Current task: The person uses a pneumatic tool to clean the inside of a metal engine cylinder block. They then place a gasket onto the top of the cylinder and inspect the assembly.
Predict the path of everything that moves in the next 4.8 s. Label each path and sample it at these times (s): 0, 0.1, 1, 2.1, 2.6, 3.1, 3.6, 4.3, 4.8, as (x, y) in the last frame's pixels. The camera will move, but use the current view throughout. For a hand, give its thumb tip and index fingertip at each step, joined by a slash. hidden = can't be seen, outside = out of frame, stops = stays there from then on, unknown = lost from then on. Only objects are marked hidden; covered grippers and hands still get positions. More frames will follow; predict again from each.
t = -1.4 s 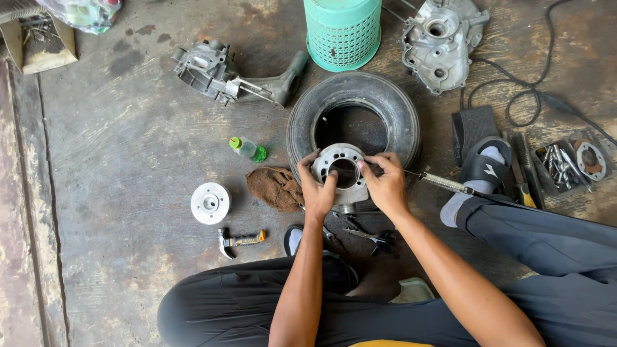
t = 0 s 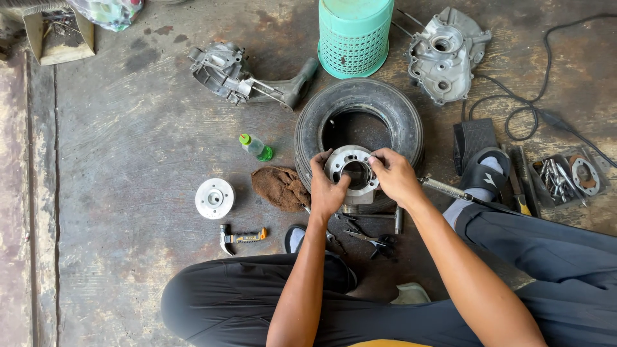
metal engine cylinder block: (353, 178) (354, 178) (356, 177) (359, 174) (355, 173) (345, 173) (271, 187) (282, 188) (275, 193)
flat gray ring gasket: (352, 171) (353, 170) (355, 170) (358, 165) (359, 159) (353, 154) (309, 155) (308, 164) (342, 140)
left hand: (346, 176)/(328, 155) (346, 174)/(326, 153) (348, 176)/(331, 167) (353, 170)/(340, 171) (349, 160)/(345, 166) (326, 160)/(332, 159) (256, 181)/(262, 192) (273, 181)/(266, 192) (303, 171)/(299, 169)
right hand: (375, 160)/(371, 157) (374, 158)/(370, 157) (379, 163)/(373, 165) (381, 158)/(374, 158) (383, 150)/(375, 153) (374, 144)/(367, 147) (329, 141)/(324, 145) (328, 164)/(327, 161) (350, 162)/(356, 162)

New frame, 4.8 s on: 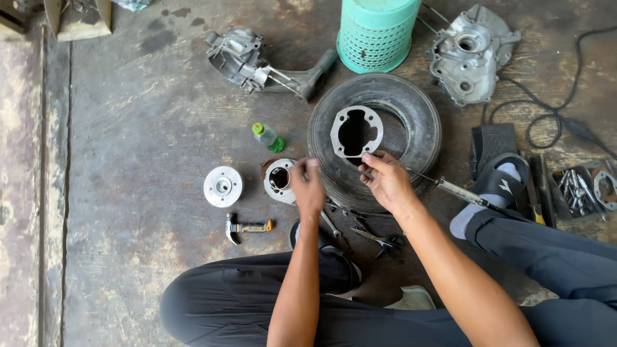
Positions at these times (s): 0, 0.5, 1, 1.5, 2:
flat gray ring gasket: (357, 132) (401, 150) (388, 138) (341, 110) (336, 114)
silver rotary grinding tool: (459, 192) (459, 192) (476, 186) (475, 165) (434, 197)
left hand: (314, 162)/(311, 160) (389, 157)/(390, 160) (369, 144)/(373, 139) (335, 131)/(334, 127) (328, 136)/(325, 135)
right hand: (364, 156)/(370, 156) (417, 179)/(413, 188) (461, 168)/(453, 174) (442, 161)/(439, 141) (402, 192)/(422, 173)

